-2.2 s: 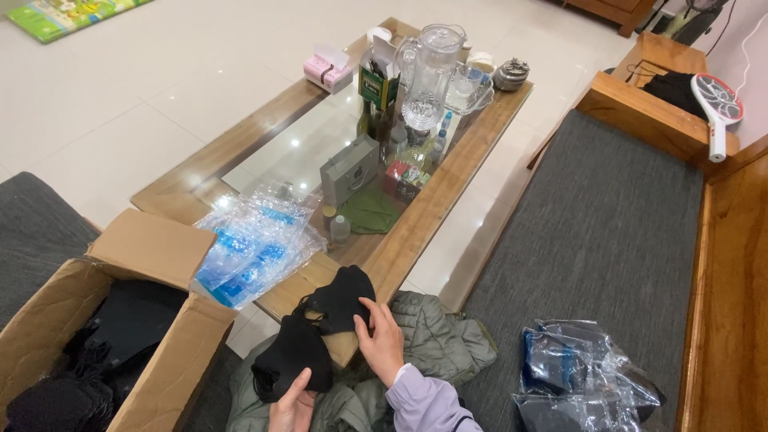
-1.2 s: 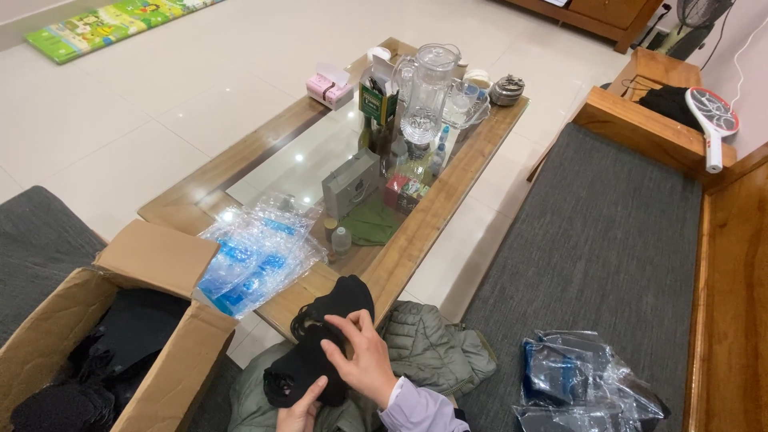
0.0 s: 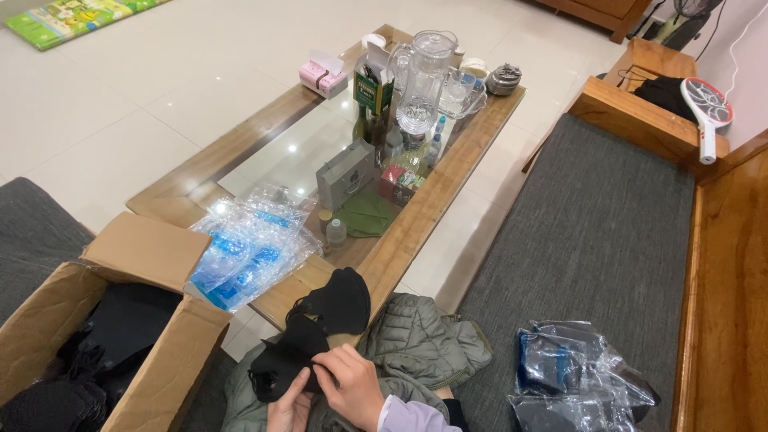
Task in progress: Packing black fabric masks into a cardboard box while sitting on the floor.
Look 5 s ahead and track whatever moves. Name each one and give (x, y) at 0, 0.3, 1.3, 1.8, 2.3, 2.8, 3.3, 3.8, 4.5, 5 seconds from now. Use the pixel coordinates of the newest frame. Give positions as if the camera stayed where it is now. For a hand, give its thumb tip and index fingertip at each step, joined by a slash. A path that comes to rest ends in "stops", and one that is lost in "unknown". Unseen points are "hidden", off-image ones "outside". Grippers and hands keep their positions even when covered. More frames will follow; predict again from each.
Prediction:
stack of black fabric masks: (278, 377) (277, 379) (284, 367) (289, 364) (292, 362) (294, 370) (294, 371) (273, 381) (272, 367) (275, 367)
black fabric mask: (288, 359) (288, 357) (333, 301) (335, 297) (335, 297) (335, 297) (335, 297) (335, 297) hidden hidden
black fabric mask: hidden hidden hidden hidden hidden hidden hidden (287, 351) (324, 304) (330, 304)
left hand: (305, 375)/(300, 356) (311, 379)/(305, 360) (304, 379)/(301, 370) (302, 377)/(296, 357) (306, 377)/(298, 355) (317, 382)/(308, 358) (323, 383)/(312, 359) (302, 375)/(294, 357) (283, 380)/(289, 361) (287, 380)/(300, 365)
right hand: (318, 369)/(315, 363) (324, 362)/(319, 354) (354, 324)/(358, 300) (353, 327)/(356, 303) (350, 324)/(349, 305) (317, 346)/(316, 321) (318, 347)/(317, 340) (314, 367)/(312, 361) (353, 320)/(351, 319) (356, 320)/(358, 312)

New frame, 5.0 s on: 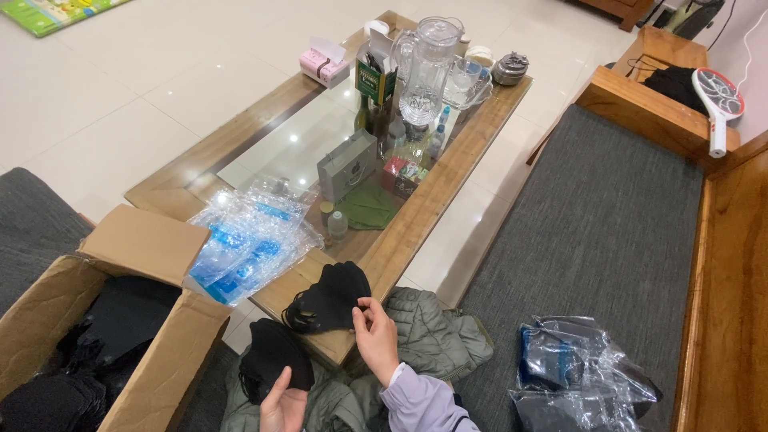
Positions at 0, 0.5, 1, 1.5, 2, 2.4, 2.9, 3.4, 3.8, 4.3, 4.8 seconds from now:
stack of black fabric masks: (276, 359) (279, 359) (282, 358) (291, 357) (294, 364) (293, 366) (279, 374) (282, 373) (275, 359) (280, 358) (281, 358)
black fabric mask: hidden hidden hidden hidden hidden hidden (290, 347) (294, 343) (333, 298) stops
left hand: (288, 372)/(301, 357) (294, 373)/(303, 355) (295, 373)/(304, 354) (304, 372)/(301, 354) (319, 379)/(309, 352) (319, 377)/(311, 354) (303, 371)/(299, 357) (304, 376)/(301, 358) (289, 373)/(294, 363) stops
right hand: (357, 313)/(358, 305) (356, 318)/(358, 296) (355, 318)/(357, 298) (325, 337)/(323, 318) (314, 347)/(313, 316) (316, 349)/(313, 334) (314, 362)/(309, 355) (331, 343)/(329, 337) (360, 309)/(360, 304) (352, 315)/(356, 297) (351, 316)/(355, 297)

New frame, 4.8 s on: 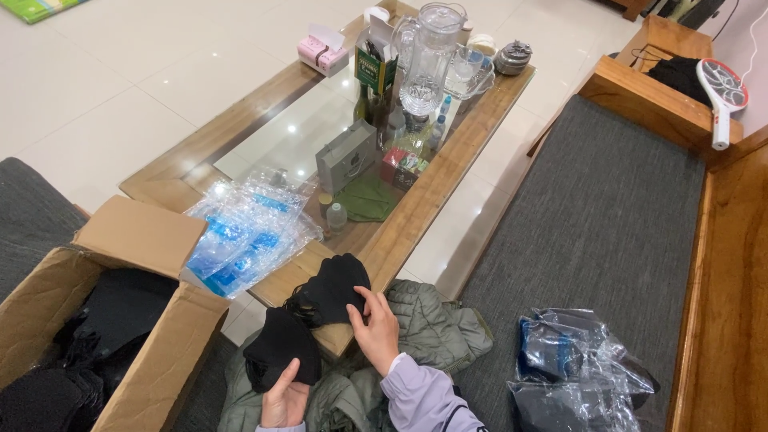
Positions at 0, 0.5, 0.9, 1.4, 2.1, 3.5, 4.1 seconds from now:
black fabric mask: hidden hidden hidden hidden hidden (300, 325) (333, 290)
left hand: (295, 365)/(302, 348) (296, 366)/(302, 357) (298, 366)/(304, 357) (305, 366)/(302, 354) (323, 371)/(312, 345) (316, 366)/(308, 342) (292, 367)/(298, 351)
right hand: (352, 309)/(356, 290) (352, 309)/(357, 291) (349, 310)/(354, 290) (314, 343)/(312, 315) (319, 337)/(317, 303) (333, 335)/(330, 329) (359, 304)/(359, 299)

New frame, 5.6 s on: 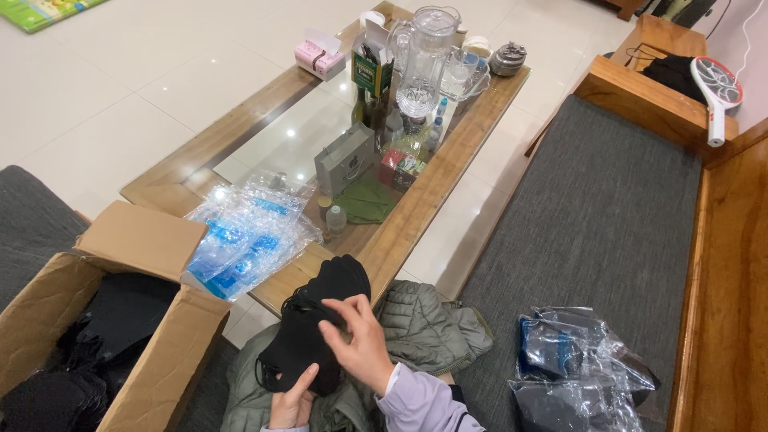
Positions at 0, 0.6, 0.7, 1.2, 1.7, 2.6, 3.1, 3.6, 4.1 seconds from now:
stack of black fabric masks: (295, 355) (295, 360) (295, 360) (281, 366) (294, 361) (288, 352) stops
black fabric mask: hidden hidden hidden (290, 352) (309, 311) (332, 291) stops
left hand: (313, 371)/(309, 349) (321, 375)/(309, 348) (319, 375)/(312, 352) (308, 368)/(308, 358) (311, 370)/(305, 352) (302, 371)/(307, 363) (298, 369)/(303, 359) stops
right hand: (325, 328)/(324, 305) (310, 339)/(306, 316) (312, 339)/(309, 327) (314, 352)/(313, 347) (339, 314)/(340, 305) (352, 300)/(356, 298) (350, 299)/(355, 297) (354, 296)/(359, 297) (351, 306)/(359, 287)

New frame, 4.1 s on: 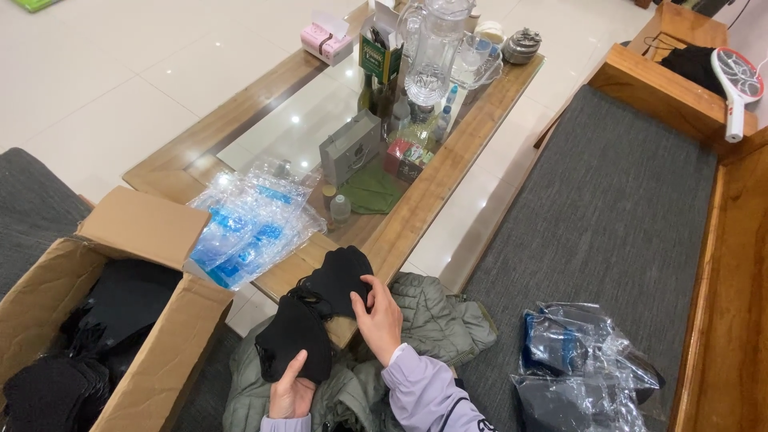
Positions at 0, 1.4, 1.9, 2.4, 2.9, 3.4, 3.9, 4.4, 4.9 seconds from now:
stack of black fabric masks: (293, 341) (300, 350) (282, 361) (293, 358) (280, 350) (284, 349) (288, 349) (290, 349) (296, 354)
black fabric mask: hidden hidden (290, 345) (300, 323) (331, 292) (335, 286) stops
left hand: (300, 359)/(308, 351) (322, 364)/(314, 342) (303, 355)/(306, 349) (311, 363)/(307, 344) (294, 364)/(303, 356) (298, 363)/(305, 358) (301, 364)/(307, 357) (301, 362)/(309, 354) (317, 369)/(308, 348)
right hand: (356, 298)/(364, 280) (322, 331)/(318, 311) (315, 350)/(314, 344) (337, 323)/(335, 314) (353, 303)/(358, 294) (354, 303)/(361, 279) (354, 303)/(359, 282) (348, 305)/(352, 283) (313, 338)/(314, 311)

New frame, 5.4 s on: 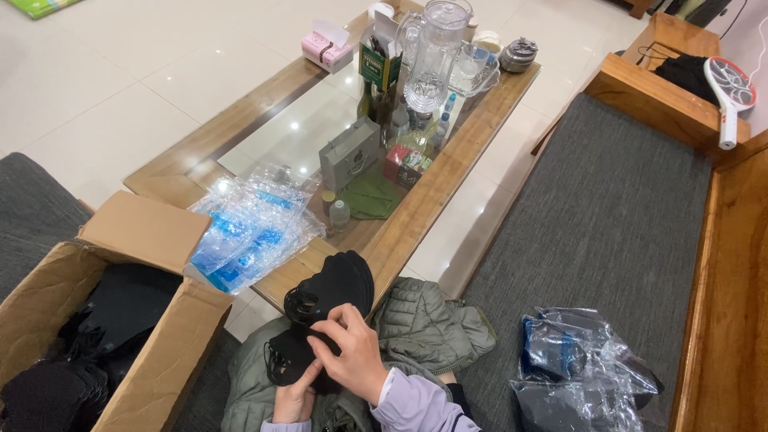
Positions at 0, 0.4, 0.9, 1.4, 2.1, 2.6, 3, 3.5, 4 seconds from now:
stack of black fabric masks: (295, 356) (284, 360) (286, 361) (274, 349) (280, 348) (282, 349) (287, 351) (301, 360) (301, 360)
black fabric mask: hidden (293, 343) (292, 337) (332, 287) stops
left hand: (317, 366)/(310, 349) (306, 362)/(307, 349) (310, 362)/(305, 341) (284, 360)/(297, 343) (290, 364)/(300, 352) (293, 363)/(301, 346) (296, 362)/(306, 348) (323, 369)/(312, 343) (324, 368)/(314, 348)
right hand: (314, 340)/(316, 331) (314, 346)/(310, 338) (318, 341)/(314, 330) (355, 296)/(358, 294) (354, 300)/(363, 278) (355, 301)/(360, 278) (355, 301)/(361, 279) (316, 332)/(316, 311) (320, 333)/(318, 329)

